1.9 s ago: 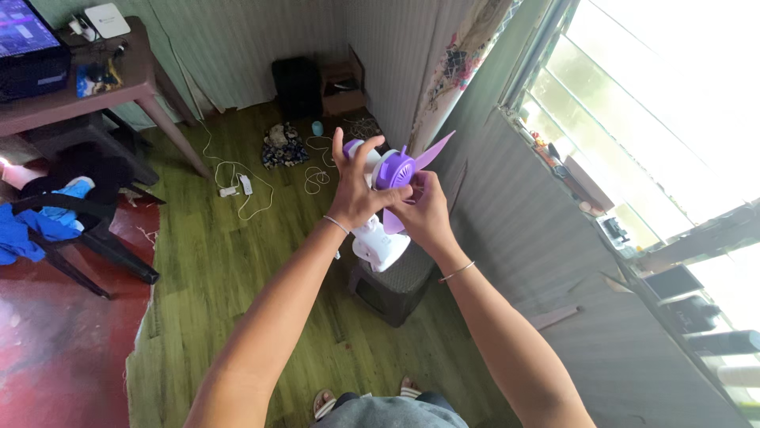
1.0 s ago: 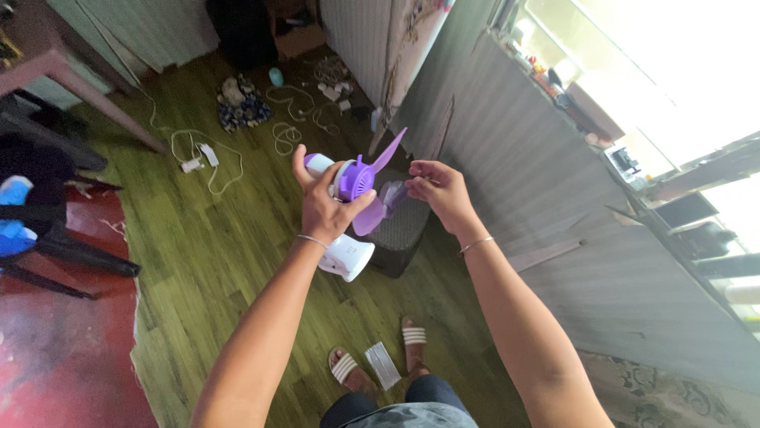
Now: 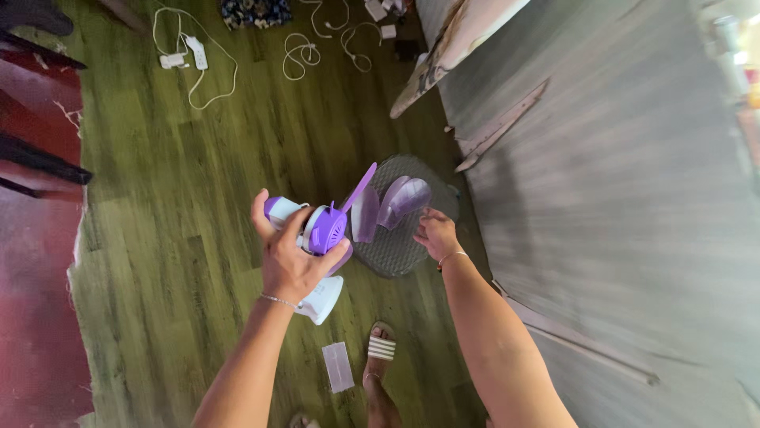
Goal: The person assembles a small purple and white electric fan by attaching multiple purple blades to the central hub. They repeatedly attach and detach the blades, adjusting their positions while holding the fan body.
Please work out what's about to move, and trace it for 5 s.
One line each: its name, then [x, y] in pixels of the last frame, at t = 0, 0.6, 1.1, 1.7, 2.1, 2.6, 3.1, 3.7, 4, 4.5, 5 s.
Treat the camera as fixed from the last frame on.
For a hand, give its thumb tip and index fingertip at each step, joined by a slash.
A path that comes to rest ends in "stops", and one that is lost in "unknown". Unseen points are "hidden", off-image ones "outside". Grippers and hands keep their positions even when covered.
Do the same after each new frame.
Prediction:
purple and white electric fan: [316, 241] [312, 235] [312, 272] [331, 296] [330, 296] [320, 338] outside outside outside outside outside
translucent purple fan blade: [410, 199] [410, 199] [419, 192] [496, 202] [519, 210] [552, 231] [663, 284] hidden hidden hidden hidden
left hand: [342, 244]/[311, 211] [338, 238]/[309, 209] [342, 271]/[305, 234] [372, 290]/[328, 237] [381, 294]/[332, 219] [385, 343]/[307, 251] outside/[272, 328] outside/[264, 407] outside outside outside
right hand: [421, 220]/[422, 208] [419, 215]/[418, 210] [436, 206]/[439, 192] [511, 221]/[502, 201] [543, 226]/[538, 198] [540, 274]/[567, 193] unknown

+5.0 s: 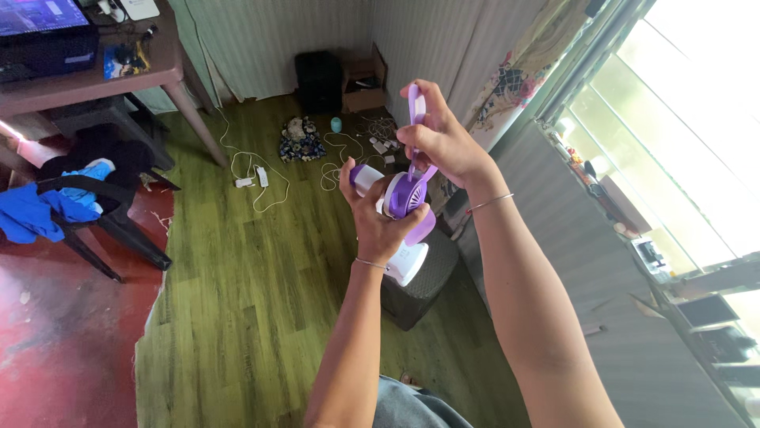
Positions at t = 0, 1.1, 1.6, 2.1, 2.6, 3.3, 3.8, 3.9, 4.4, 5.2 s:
purple and white electric fan: [403, 212] [406, 201] [409, 204] [400, 173] [413, 177] [425, 176] [405, 176] [403, 178] [412, 176] [423, 180]
translucent purple fan blade: [416, 122] [469, 127] [482, 126] [420, 68] [418, 65] [400, 76] [382, 73] [378, 74] [393, 73] [416, 74]
left hand: [424, 208]/[399, 178] [430, 203]/[416, 167] [441, 209]/[429, 173] [416, 154]/[397, 130] [428, 161]/[413, 126] [399, 120]/[399, 111] [407, 108]/[405, 117] [404, 109]/[403, 117] [412, 119]/[414, 114] [422, 113]/[415, 119]
right hand: [402, 134]/[402, 91] [458, 108]/[478, 103] [479, 103]/[497, 96] [442, 147]/[481, 133] [396, 170]/[460, 105] [421, 168]/[436, 106] [397, 173]/[419, 110] [397, 173]/[416, 110] [403, 170]/[426, 108] [413, 177]/[445, 117]

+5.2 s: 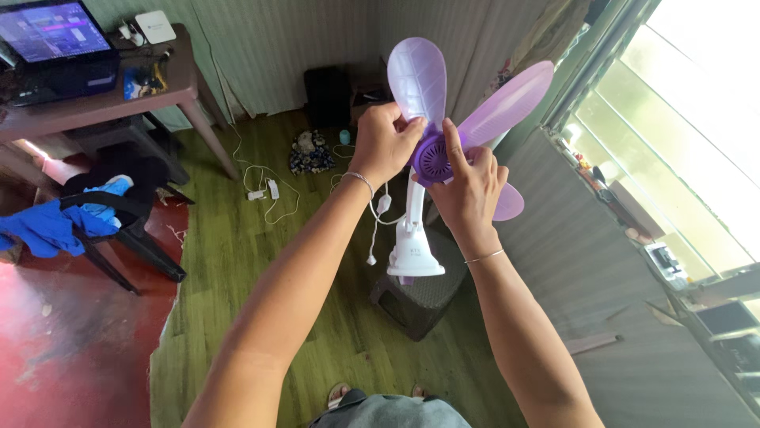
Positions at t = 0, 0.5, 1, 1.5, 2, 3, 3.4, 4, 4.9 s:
purple and white electric fan: [426, 184] [454, 174] [478, 184] [459, 179] [430, 183] [387, 178] stops
translucent purple fan blade: [417, 83] [467, 70] [498, 86] [461, 80] [383, 117] [327, 135] [326, 124] [332, 92] [379, 77]
left hand: [423, 120]/[418, 126] [414, 138]/[411, 129] [419, 171]/[425, 158] [465, 171]/[443, 140] [441, 150]/[437, 144] [394, 134]/[396, 142] [418, 149]/[404, 143] [410, 157]/[375, 122] [408, 165]/[378, 130]
right hand: [416, 182]/[446, 123] [435, 171]/[485, 116] [462, 180]/[517, 127] [452, 171]/[488, 124] [447, 175]/[443, 111] [454, 124]/[445, 124] [454, 138]/[430, 152] [465, 107]/[482, 94] [453, 129]/[450, 126]

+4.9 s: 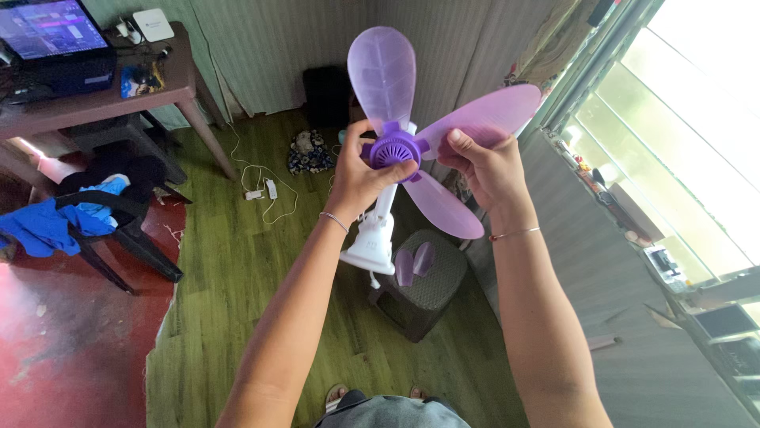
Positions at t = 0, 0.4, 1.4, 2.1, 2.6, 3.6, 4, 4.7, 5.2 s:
purple and white electric fan: [389, 177] [402, 171] [398, 190] [399, 200] [405, 210] [422, 154] [404, 173] [389, 197] [389, 197]
translucent purple fan blade: [382, 77] [423, 66] [453, 132] [439, 170] [442, 183] [470, 150] [446, 173] [423, 204] [417, 205]
left hand: [410, 168]/[380, 131] [418, 165]/[395, 135] [423, 189]/[408, 149] [422, 200]/[412, 164] [420, 211]/[410, 156] [397, 183]/[383, 170] [414, 172]/[406, 160] [396, 185]/[388, 191] [407, 203]/[350, 173]
right hand: [457, 131]/[454, 128] [471, 138]/[457, 138] [452, 145]/[465, 86] [442, 165]/[441, 168] [444, 181]/[445, 178] [470, 141]/[474, 133] [448, 162]/[452, 156] [427, 193]/[428, 187] [421, 194]/[421, 190]

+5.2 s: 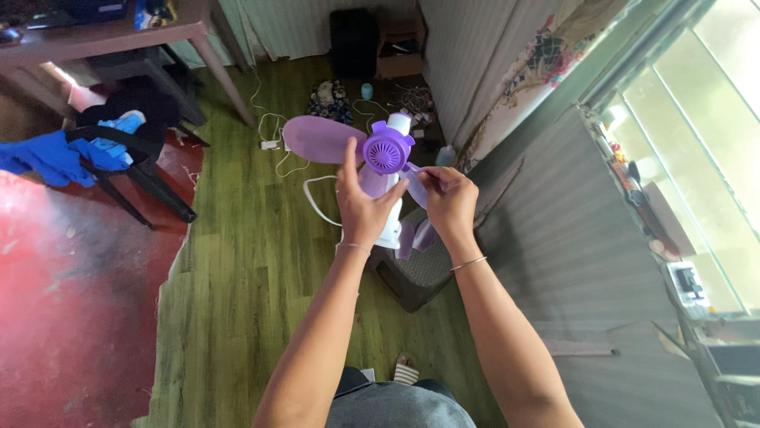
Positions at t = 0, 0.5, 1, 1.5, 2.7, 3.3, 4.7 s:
purple and white electric fan: [386, 175] [377, 187] [362, 211] [365, 219] [363, 224] [366, 212] [357, 180]
translucent purple fan blade: [417, 187] [416, 201] [403, 220] [397, 226] [393, 230] [402, 224] [418, 212]
translucent purple fan blade: [425, 235] [425, 235] [425, 235] [433, 234] [423, 218] [437, 174] [442, 103]
left hand: [405, 184]/[345, 144] [409, 174]/[357, 146] [386, 199]/[344, 180] [382, 214]/[347, 198] [381, 219]/[351, 204] [386, 201]/[351, 182] [392, 169]/[356, 135]
right hand: [422, 175]/[424, 170] [418, 189]/[417, 183] [454, 211]/[452, 211] [429, 253]/[429, 253] [423, 234]/[425, 235] [434, 196]/[435, 186] [415, 134]/[415, 128]

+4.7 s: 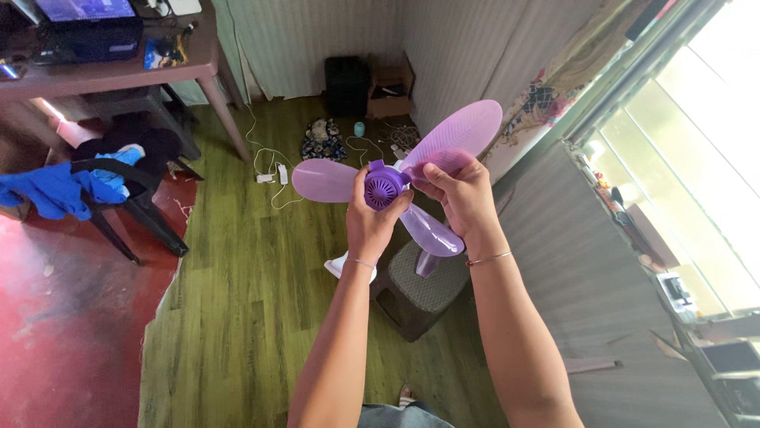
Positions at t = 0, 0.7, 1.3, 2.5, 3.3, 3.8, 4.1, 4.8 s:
purple and white electric fan: [378, 204] [385, 217] [388, 210] [419, 204] [434, 207] [435, 206] [424, 217] [435, 226]
translucent purple fan blade: [432, 232] [439, 242] [421, 232] [420, 243] [422, 233] [411, 222] [411, 221] hidden
translucent purple fan blade: [455, 139] [461, 165] [471, 176] [475, 225] [486, 232] [468, 242] [454, 259] [472, 271]
left hand: [410, 194]/[375, 166] [421, 205]/[380, 176] [416, 201]/[382, 163] [434, 218]/[434, 164] [338, 152]/[332, 137] [406, 215]/[378, 164] [435, 239]/[405, 164] [463, 231]/[433, 183]
right hand: [429, 165]/[429, 160] [429, 182]/[428, 173] [484, 167]/[514, 123] [418, 208]/[427, 170] [441, 206]/[453, 171] [434, 196]/[453, 172] [426, 207]/[448, 185] [446, 214]/[450, 196]

